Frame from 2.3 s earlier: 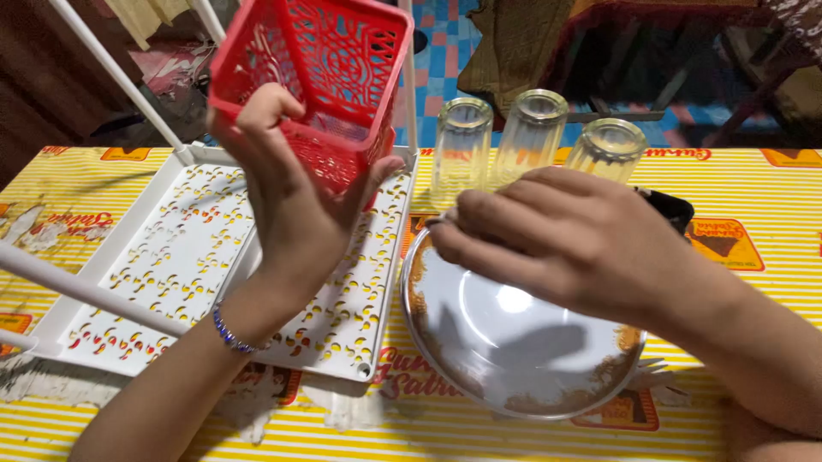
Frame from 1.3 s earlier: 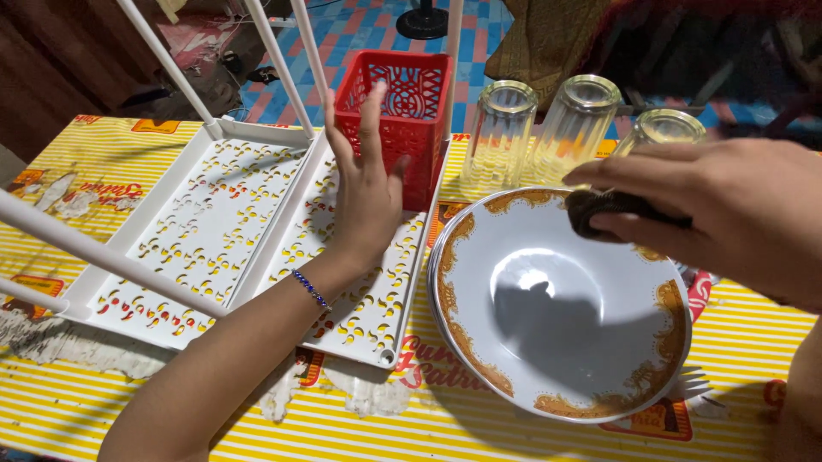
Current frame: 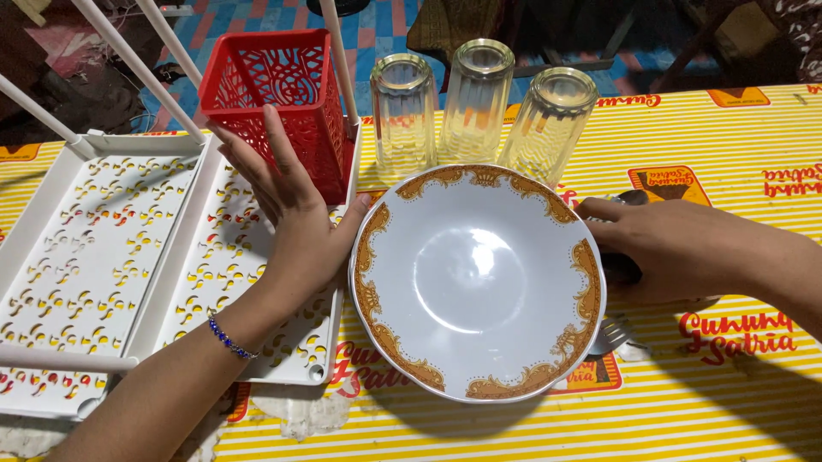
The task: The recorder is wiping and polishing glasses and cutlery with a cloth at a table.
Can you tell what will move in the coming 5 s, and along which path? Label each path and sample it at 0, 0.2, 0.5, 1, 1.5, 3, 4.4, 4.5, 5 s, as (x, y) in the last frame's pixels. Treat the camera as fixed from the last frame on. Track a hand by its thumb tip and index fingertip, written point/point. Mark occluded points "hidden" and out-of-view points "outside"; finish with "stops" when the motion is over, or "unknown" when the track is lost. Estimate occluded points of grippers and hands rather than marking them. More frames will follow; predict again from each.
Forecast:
beige and dark striped cloth: (619, 261) (618, 265) (622, 260) (685, 210) (671, 222) (629, 343) (478, 304) (496, 280) (619, 144)
bunch of forks and red-handled knife: (606, 308) (608, 307) (608, 291) (666, 244) (607, 283) (431, 327) stops
pair of steel forks: (613, 336) (613, 336) (613, 336) (613, 336) (613, 336) hidden (451, 309) (431, 323) (457, 334)
left hand: (372, 193)/(265, 114) (372, 193)/(263, 115) (372, 193)/(267, 117) (371, 192)/(270, 115) (373, 192)/(272, 116) (371, 194)/(273, 122) (345, 196)/(307, 150) (354, 199)/(316, 155) (382, 212)/(333, 151)
right hand: (603, 303)/(557, 243) (609, 297)/(560, 235) (630, 274)/(575, 243) (675, 226)/(663, 196) (643, 229)/(654, 197) (624, 373)/(578, 329) (523, 301)/(418, 274) (522, 300)/(425, 244) (551, 157)/(552, 77)

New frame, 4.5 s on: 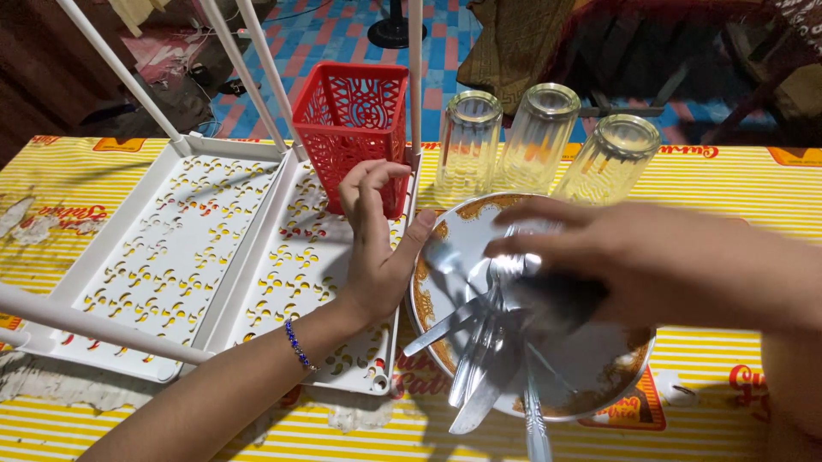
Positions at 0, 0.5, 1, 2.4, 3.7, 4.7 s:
beige and dark striped cloth: (559, 298) (678, 187) outside (495, 271) (549, 227) (553, 183)
pair of steel forks: (501, 327) (566, 368) stops
clear drinking glass: (606, 163) (603, 176) (711, 90) (499, 146) (491, 129) (514, 193)
left hand: (429, 211)/(400, 169) (455, 225)/(422, 167) (585, 241)/(579, 118) (454, 104)/(496, 107) (440, 79)/(525, 77) (494, 90)/(553, 109)
right hand: (580, 319)/(495, 258) (610, 193)/(616, 119) (717, 155)/(755, 44) (518, 301)/(487, 276) (575, 247)/(602, 186) (592, 207)/(564, 95)

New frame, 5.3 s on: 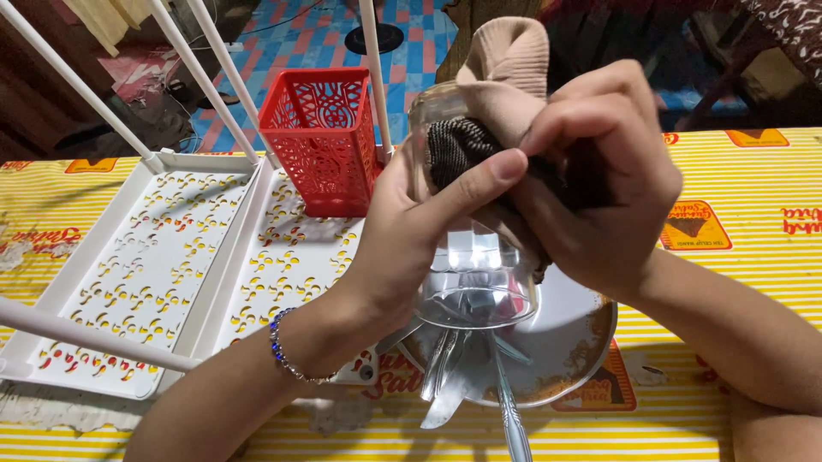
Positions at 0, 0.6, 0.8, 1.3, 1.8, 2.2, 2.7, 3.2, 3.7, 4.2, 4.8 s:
beige and dark striped cloth: (495, 135) (490, 108) (501, 72) (514, 134) (594, 69) (636, 75) (646, 69) (622, 130) (616, 135) (553, 208) (519, 107)
clear drinking glass: (473, 212) (489, 241) (487, 223) (461, 187) (509, 196) (529, 159) (525, 160) (502, 152) (501, 194) (452, 149) (492, 217)
left hand: (504, 163)/(505, 151) (537, 189)/(517, 132) (517, 191)/(490, 128) (445, 133)/(457, 86) (487, 167)/(414, 99) (558, 270)/(463, 108) (551, 237)/(470, 92) (544, 188)/(496, 104) (549, 228)/(492, 134) (381, 101)/(477, 81) (535, 237)/(522, 152)
right hand: (508, 164)/(542, 137) (540, 172)/(520, 74) (562, 134)/(523, 67) (515, 170)/(467, 134) (515, 174)/(493, 121) (538, 144)/(532, 100) (535, 150)/(532, 111) (606, 187)/(483, 123) (639, 178)/(532, 76) (555, 270)/(541, 106) (564, 129)/(520, 108)

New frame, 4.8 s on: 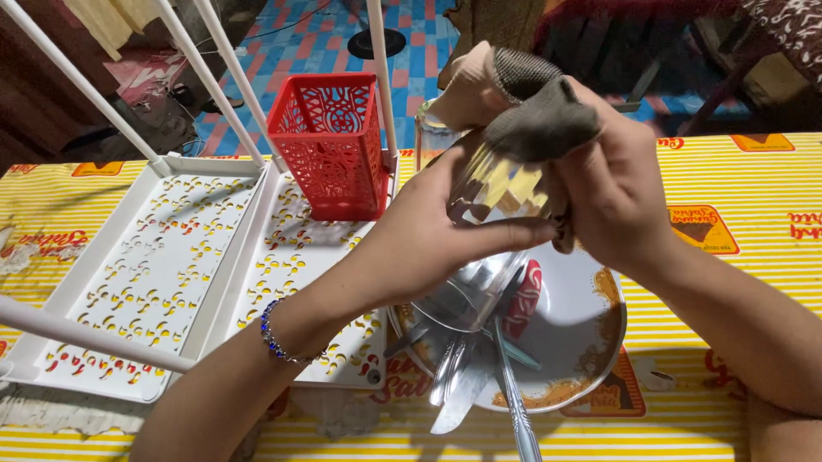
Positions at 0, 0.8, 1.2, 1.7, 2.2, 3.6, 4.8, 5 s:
beige and dark striped cloth: (520, 109) (581, 127) (609, 114) (506, 202) (568, 192) (454, 181) (437, 159) (423, 153)
clear drinking glass: (495, 218) (484, 198) (524, 196) (401, 128) (472, 146) (407, 116) (412, 117) (446, 153)
left hand: (537, 238)/(524, 154) (532, 235)/(496, 111) (548, 261)/(515, 150) (412, 113)/(391, 27) (421, 106)/(456, 122) (361, 69)/(423, 103) (379, 73)/(423, 101) (436, 136)/(458, 136)
right hand: (564, 131)/(521, 110) (544, 158)/(573, 112) (607, 123)/(586, 80) (520, 223)/(474, 263) (575, 143)/(522, 104) (504, 214)/(452, 171) (483, 198)/(442, 157) (461, 210)/(422, 188)

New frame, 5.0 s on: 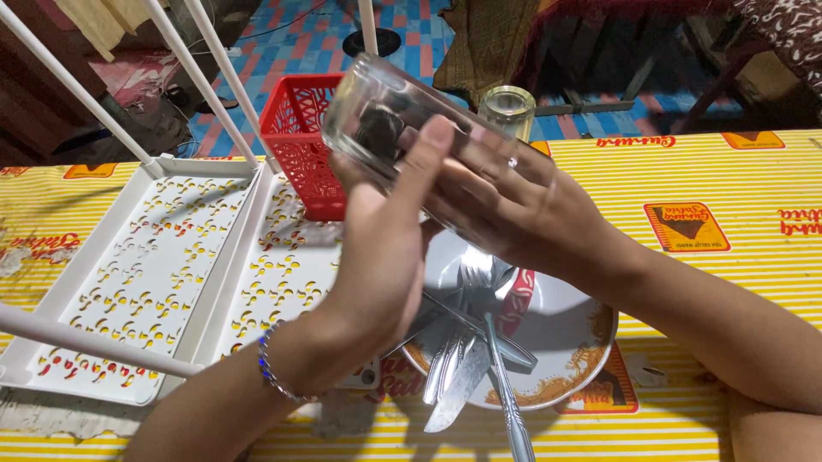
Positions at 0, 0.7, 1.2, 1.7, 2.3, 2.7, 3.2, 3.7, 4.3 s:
beige and dark striped cloth: (417, 154) (490, 203) (544, 169) (449, 139) (505, 120) (478, 121) (525, 126) (539, 175) (543, 174)
clear drinking glass: (439, 154) (467, 167) (329, 77) (432, 145) (462, 176) (443, 160) (484, 204) (460, 143) (465, 155)
left hand: (428, 137)/(451, 137) (441, 139)/(476, 145) (281, 45)/(324, 55) (391, 150)/(447, 142) (449, 145)/(478, 150) (431, 113)/(454, 105) (505, 172)/(492, 125) (448, 137)/(442, 59) (486, 186)/(444, 68)
right hand: (455, 210)/(416, 189) (518, 182)/(466, 122) (563, 157)/(544, 105) (450, 241)/(435, 209) (525, 134)/(494, 88) (502, 193)/(479, 101) (546, 151)/(526, 54) (552, 135)/(495, 156) (490, 281)/(458, 120)

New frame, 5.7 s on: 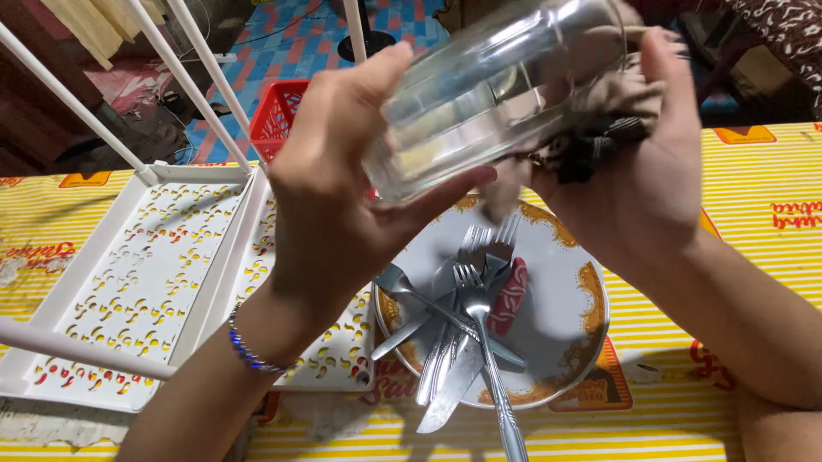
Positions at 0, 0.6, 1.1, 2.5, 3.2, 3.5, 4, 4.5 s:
beige and dark striped cloth: (597, 128) (462, 96) (526, 158) (575, 153) (459, 138) (462, 142) (462, 153) (453, 153)
clear drinking glass: (495, 100) (455, 119) (455, 181) (519, 105) (434, 178) (438, 187) (438, 193) (437, 200)
left hand: (476, 178)/(396, 65) (463, 156)/(386, 93) (491, 237)/(430, 121) (426, 140)/(453, 182) (441, 167)/(447, 209) (455, 196)/(447, 232) (450, 204)/(447, 238) (423, 188)/(462, 203)
right hand: (662, 25)/(554, 24) (471, 181)/(493, 134) (503, 168)/(467, 131) (683, 48)/(563, 48) (467, 203)/(474, 145) (476, 247)/(487, 136) (464, 279)/(482, 153) (461, 287)/(480, 173)

